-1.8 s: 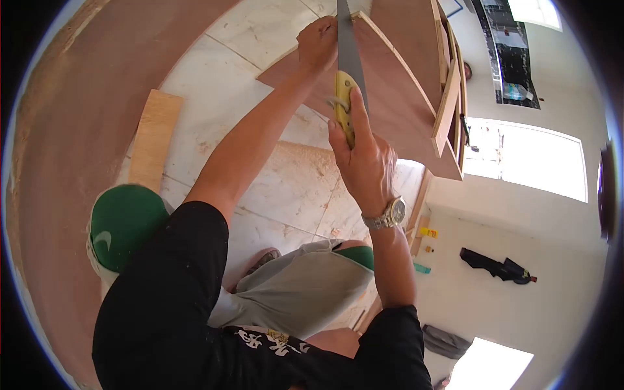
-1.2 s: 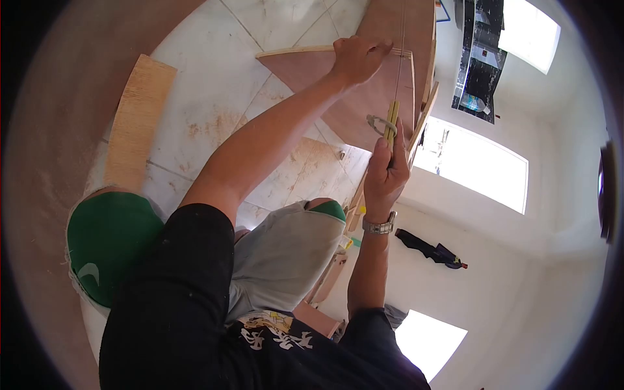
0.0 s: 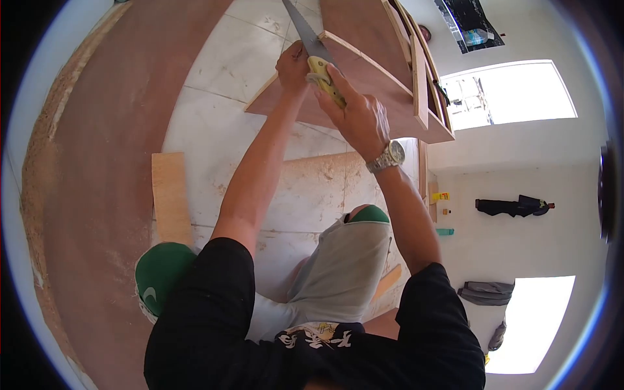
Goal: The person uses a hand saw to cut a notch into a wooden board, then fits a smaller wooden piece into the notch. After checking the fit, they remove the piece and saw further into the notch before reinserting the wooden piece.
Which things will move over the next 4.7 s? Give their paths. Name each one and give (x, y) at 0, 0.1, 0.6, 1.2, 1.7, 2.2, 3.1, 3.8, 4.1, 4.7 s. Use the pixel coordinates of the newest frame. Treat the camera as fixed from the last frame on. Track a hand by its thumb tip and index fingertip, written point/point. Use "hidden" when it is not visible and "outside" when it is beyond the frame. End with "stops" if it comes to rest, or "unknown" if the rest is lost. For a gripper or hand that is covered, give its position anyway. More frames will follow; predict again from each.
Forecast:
hand saw with yellow handle: (316, 53) (342, 99) (348, 119) (311, 43) (310, 42) (319, 50) (349, 103) (297, 8) (297, 16) (287, 22)
left hand: (306, 44)/(313, 46) (310, 42)/(313, 45) (310, 41)/(312, 44) (304, 46)/(314, 49) (305, 48)/(311, 53) (306, 45)/(309, 47) (303, 42)/(301, 40) (302, 28)/(308, 29) (300, 23)/(289, 20) (291, 22)/(289, 24)
right hand: (321, 97)/(333, 69) (345, 153)/(357, 121) (346, 171)/(359, 137) (316, 96)/(329, 70) (319, 85)/(326, 58) (332, 91)/(337, 65) (351, 154)/(362, 122) (330, 40)/(326, 24) (348, 48)/(351, 42) (334, 49)/(334, 44)

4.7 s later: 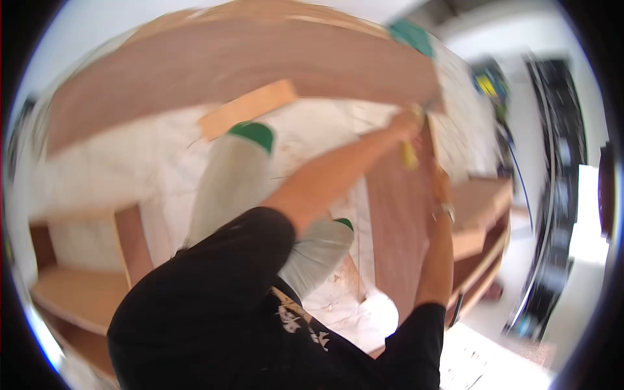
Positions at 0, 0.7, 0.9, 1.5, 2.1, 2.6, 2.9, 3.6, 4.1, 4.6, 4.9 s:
hand saw with yellow handle: (417, 119) (400, 137) (424, 118) (395, 143) (418, 134) (428, 122) (400, 154) (427, 119) (424, 133) (429, 121) (422, 131)
left hand: (419, 120)/(418, 123) (395, 140)/(395, 131) (413, 129)/(412, 122) (389, 149)/(389, 137) (410, 144)/(409, 134) (424, 131)/(422, 120) (393, 163)/(392, 147) (421, 126)/(419, 117) (416, 146)/(413, 131) (423, 131)/(420, 120) (413, 142)/(411, 128)
right hand: (423, 162)/(428, 168) (441, 159)/(432, 175) (441, 161)/(432, 175) (440, 159)/(432, 173) (440, 160)/(432, 173) stops

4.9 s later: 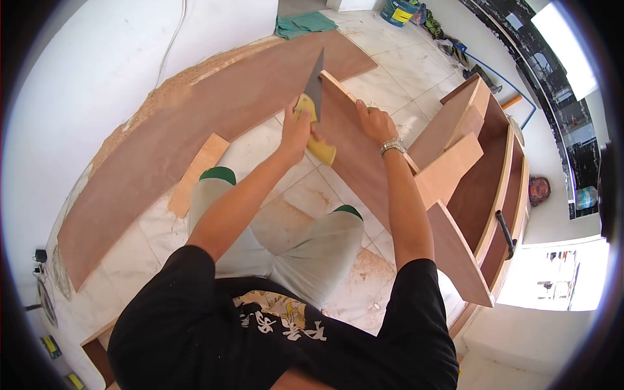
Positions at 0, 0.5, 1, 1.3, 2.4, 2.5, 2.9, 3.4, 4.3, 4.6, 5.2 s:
hand saw with yellow handle: (311, 95) (298, 124) (300, 119) (304, 96) (302, 78) (305, 95) (305, 82) (310, 86) (299, 77) (302, 117) (302, 79)
left hand: (308, 110)/(303, 100) (292, 136)/(290, 125) (295, 131)/(292, 120) (301, 115)/(297, 106) (316, 86)/(325, 89) (318, 83)/(328, 91) (319, 82)/(325, 89) stops
right hand: (359, 103)/(365, 116) (359, 103)/(367, 117) (364, 103)/(368, 114) (362, 107)/(366, 112) (296, 110)/(312, 91) (298, 135)/(314, 113) (302, 108)/(314, 91) (306, 113)/(318, 96) (294, 104)/(309, 92) (289, 148)/(304, 131) (291, 103)/(311, 92)

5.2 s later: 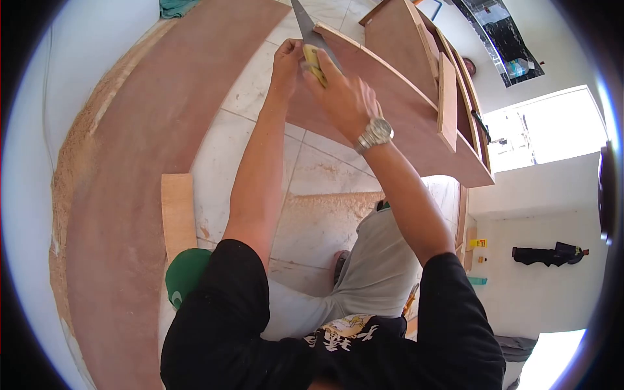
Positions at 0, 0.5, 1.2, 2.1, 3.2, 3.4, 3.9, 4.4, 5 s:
hand saw with yellow handle: (312, 41) (336, 71) (332, 71) (339, 65) (335, 61) (326, 62) (329, 55) (331, 57) (347, 82)
left hand: (302, 42)/(307, 45) (327, 72)/(326, 72) (327, 74)/(327, 73) (283, 87)/(276, 75) (320, 73)/(322, 80) (319, 66)/(319, 76) (320, 65)/(323, 76) (320, 63)/(319, 76) (319, 64)/(317, 75)
right hand: (312, 79)/(326, 57) (346, 122)/(350, 86) (337, 120)/(346, 89) (325, 112)/(336, 84) (313, 99)/(332, 78) (314, 106)/(335, 83) (328, 98)/(340, 74) (332, 100)/(341, 74) (344, 132)/(357, 104)

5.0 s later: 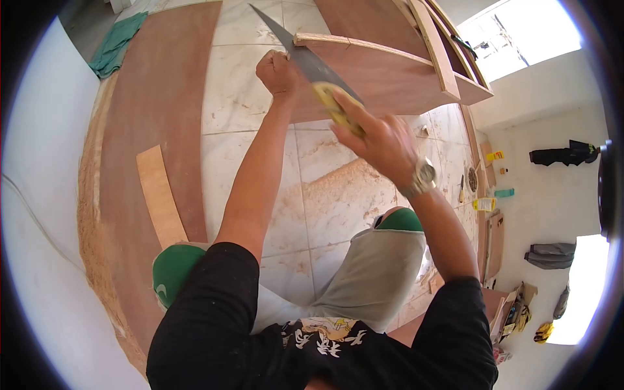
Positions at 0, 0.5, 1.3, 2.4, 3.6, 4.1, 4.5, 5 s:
hand saw with yellow handle: (321, 76) (251, 36) (343, 106) (344, 96) (292, 50) (324, 78) (376, 135) (368, 116)
left hand: (280, 55)/(283, 67) (279, 47)/(281, 53) (279, 56)/(286, 64) (280, 54)/(292, 54) (275, 50)/(286, 52) stops
right hand: (338, 130)/(340, 95) (262, 66)/(262, 47) (353, 161)/(357, 124) (359, 143)/(362, 110) (318, 83)/(313, 52) (340, 128)/(342, 96) (379, 174)/(383, 139) (382, 166)/(386, 131)

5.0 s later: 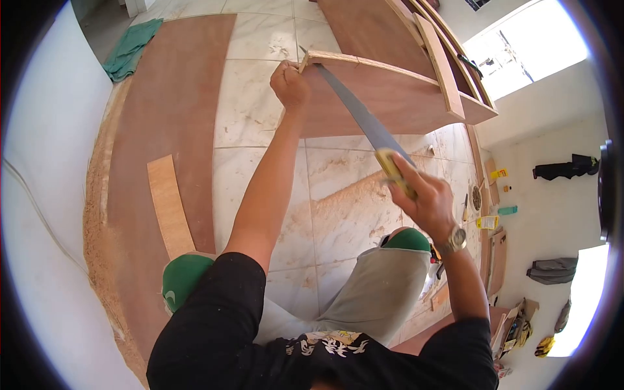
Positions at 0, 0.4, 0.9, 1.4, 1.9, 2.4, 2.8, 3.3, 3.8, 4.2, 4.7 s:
hand saw with yellow handle: (380, 139) (306, 67) (294, 60) (360, 130) (375, 147) (382, 152) (321, 78) (301, 62) (303, 64) (371, 124) (350, 110)
right hand: (391, 187)/(397, 154) (326, 107)/(325, 76) (311, 97)/(312, 66) (368, 182)/(375, 146) (376, 192)/(384, 156) (384, 194)/(390, 160) (335, 124)/(336, 94) (322, 105)/(322, 74) (326, 96)/(320, 67) (381, 168)/(386, 134) (361, 165)/(366, 128)

